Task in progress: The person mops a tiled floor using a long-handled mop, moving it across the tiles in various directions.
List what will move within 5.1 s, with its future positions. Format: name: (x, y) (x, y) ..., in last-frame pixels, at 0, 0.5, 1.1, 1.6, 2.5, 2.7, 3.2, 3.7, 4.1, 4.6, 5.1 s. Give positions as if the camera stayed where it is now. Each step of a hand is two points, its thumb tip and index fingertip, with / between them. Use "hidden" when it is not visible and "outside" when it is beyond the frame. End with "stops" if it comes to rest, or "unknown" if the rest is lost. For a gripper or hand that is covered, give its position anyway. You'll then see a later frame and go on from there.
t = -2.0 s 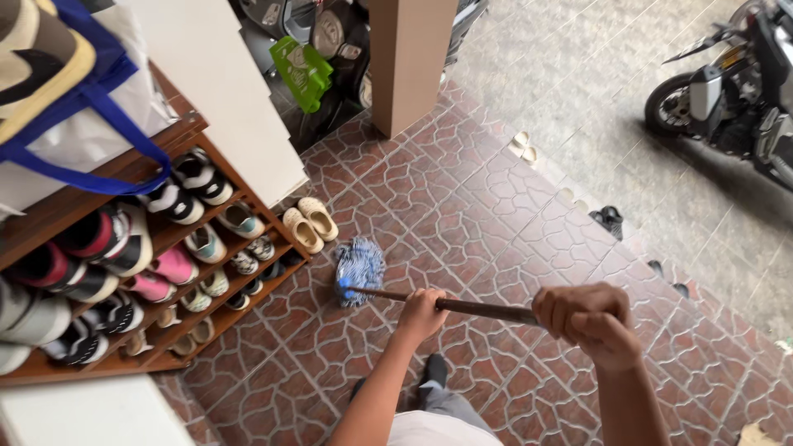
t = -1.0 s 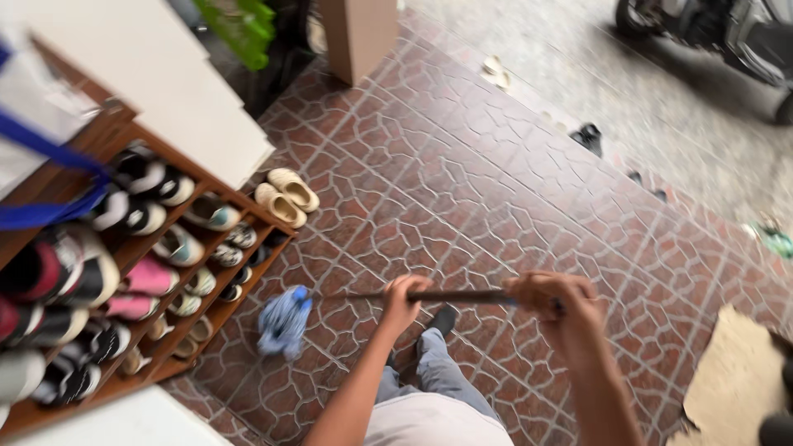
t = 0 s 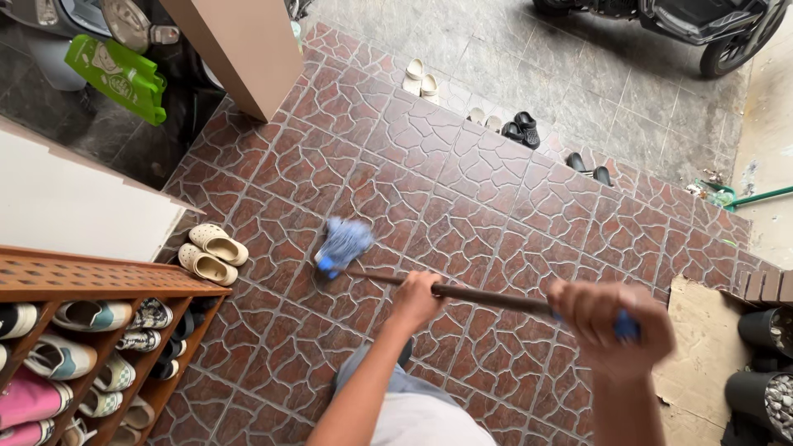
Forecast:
long-handled blue string mop: (396, 281) (395, 259) (433, 113) (475, 136) (503, 133) (523, 98) (542, 108) (434, 238) (332, 368) (345, 284) (382, 242)
cream clog: (219, 244) (219, 244) (219, 244) (219, 244) (219, 244) (219, 244) (219, 244) (219, 244) (219, 244) (219, 244) (281, 269)
left hand: (453, 286)/(435, 288) (437, 257)/(437, 250) (455, 152)/(447, 151) (516, 158)/(501, 161) (538, 140)/(537, 137) (550, 119)/(549, 118) (571, 128)/(560, 131) (456, 226)/(452, 232) (351, 343)/(350, 346) (392, 246)/(391, 250) (437, 211)/(439, 227)
right hand: (630, 300)/(611, 335) (560, 194)/(565, 230) (491, 170)/(499, 189) (724, 74)/(692, 122) (734, 32)/(723, 73) (734, 59)/(710, 98) (787, 72)/(750, 89) (571, 91)/(555, 133) (396, 280)/(405, 294) (434, 187)/(450, 191) (501, 177)/(525, 189)

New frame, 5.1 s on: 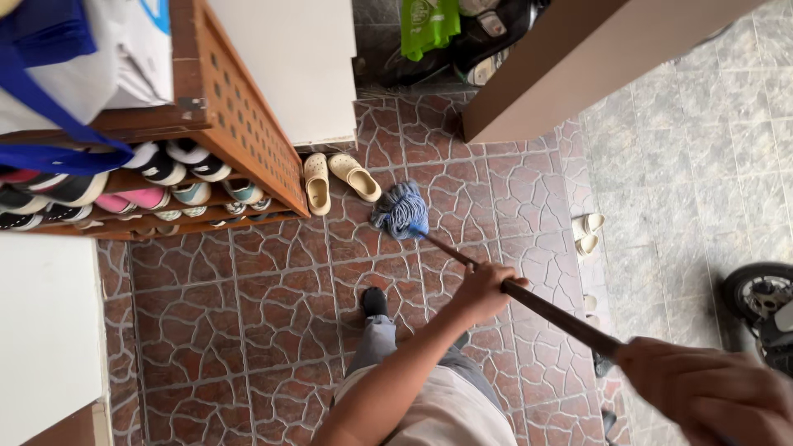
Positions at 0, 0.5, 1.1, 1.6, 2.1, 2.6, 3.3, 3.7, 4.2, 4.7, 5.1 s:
long-handled blue string mop: (471, 263) (400, 282) (455, 266) (533, 212) (449, 197) (411, 187) (437, 187) (333, 165) (122, 160) (129, 78) (189, 38)
cream clog: (356, 177) (347, 181) (347, 181) (347, 181) (341, 167) (326, 156) (323, 90) stops
left hand: (523, 283)/(507, 293) (457, 284)/(449, 288) (502, 268)/(505, 269) (560, 237)/(570, 238) (489, 212)/(495, 209) (456, 200)/(455, 204) (493, 203)/(496, 202) (404, 169)/(408, 162) (200, 158)/(196, 158) (203, 78)/(202, 85) (272, 29)/(283, 47)
right hand: (696, 377)/(689, 402) (680, 294)/(660, 335) (750, 272)/(753, 328) (717, 302)/(729, 337) (713, 240)/(695, 263) (603, 231)/(599, 247) (638, 172)/(648, 189) (511, 83)/(537, 98) (215, 130)/(228, 143) (212, 0)/(223, 29) outside

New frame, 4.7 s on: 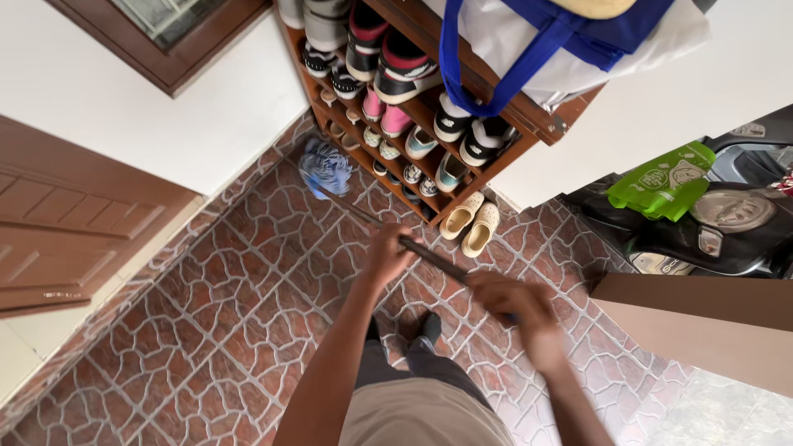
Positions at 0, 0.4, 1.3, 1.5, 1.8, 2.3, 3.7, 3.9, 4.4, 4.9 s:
long-handled blue string mop: (378, 224) (455, 273) (108, 317) (51, 349) outside outside outside outside outside outside
left hand: (419, 244)/(413, 245) (510, 283)/(502, 294) (211, 281)/(210, 276) (146, 311)/(144, 303) (73, 341)/(68, 342) (77, 246)/(81, 245) outside (10, 317)/(15, 311) (98, 189)/(98, 193) (129, 110)/(140, 125)
right hand: (507, 290)/(490, 306) (629, 389)/(627, 396) (147, 243)/(166, 262) (101, 267)/(86, 280) outside outside outside outside outside outside

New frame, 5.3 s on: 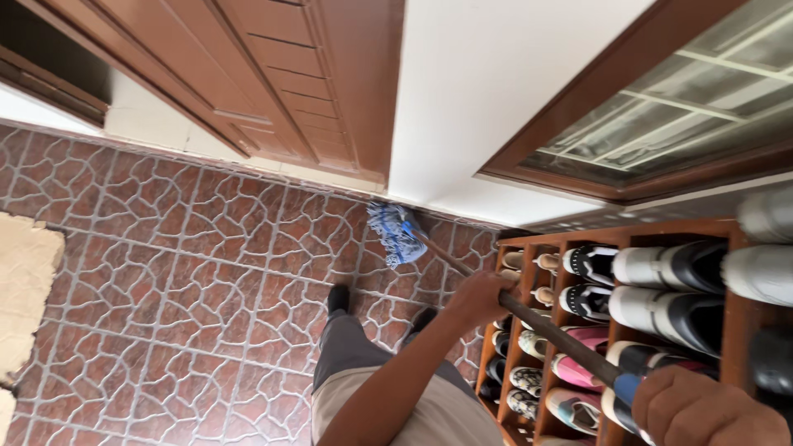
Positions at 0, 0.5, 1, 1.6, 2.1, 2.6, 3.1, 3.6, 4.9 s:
long-handled blue string mop: (468, 273) (308, 215) (209, 198) (414, 298) outside outside outside outside outside
left hand: (515, 300)/(512, 297) (363, 238)/(361, 237) (258, 223)/(250, 212) (454, 332)/(459, 328) outside outside outside outside outside
right hand: outside (423, 292)/(431, 311) (251, 253)/(250, 267) outside outside outside outside outside outside

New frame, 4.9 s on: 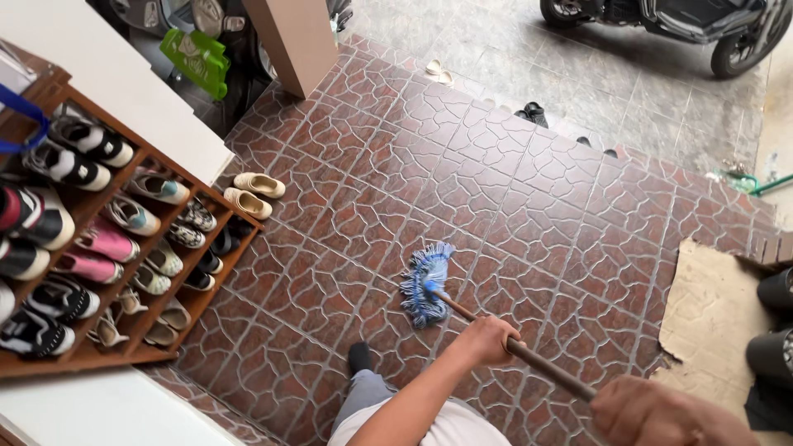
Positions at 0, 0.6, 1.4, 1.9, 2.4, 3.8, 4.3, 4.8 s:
long-handled blue string mop: (478, 323) (305, 267) (447, 285) (597, 352) (523, 317) (589, 201) (729, 211) (687, 176)
left hand: (518, 347)/(513, 347) (354, 280)/(347, 282) (495, 306)/(485, 307) (607, 392)/(594, 384) (570, 352)/(557, 351) (602, 231)/(609, 228) (703, 263)/(701, 262) (716, 230)/(710, 227)
right hand: (656, 432)/outside (404, 284)/(402, 308) (586, 326)/(573, 340) outside outside (761, 179)/(746, 193) outside outside

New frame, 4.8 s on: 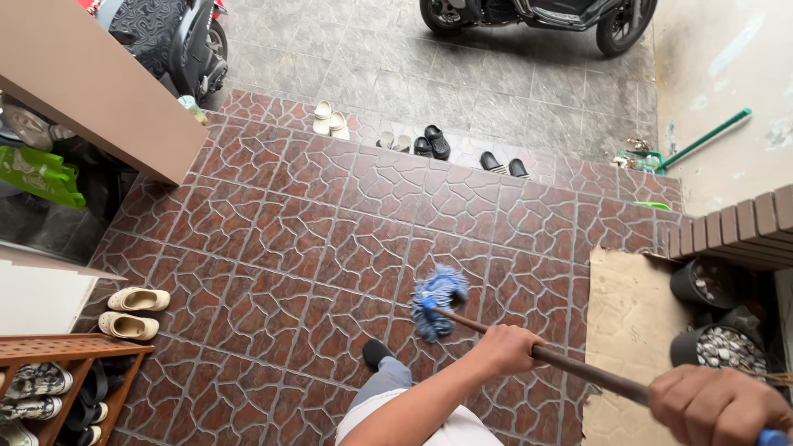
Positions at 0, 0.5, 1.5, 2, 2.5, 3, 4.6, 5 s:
long-handled blue string mop: (487, 331) (394, 277) (477, 232) (579, 246) (494, 252) (382, 271) (530, 267) (435, 283)
left hand: (542, 362)/(539, 354) (444, 287)/(439, 284) (507, 240)/(507, 236) (614, 267)/(606, 272) (528, 262)/(526, 259) (411, 277)/(394, 263) (578, 271)/(577, 270) (471, 279)/(466, 275)
right hand: (771, 434)/(737, 444) (599, 265)/(580, 284) (658, 176)/(626, 181) (700, 270)/(717, 269) (721, 221)/(712, 243) (474, 250)/(469, 267) unknown

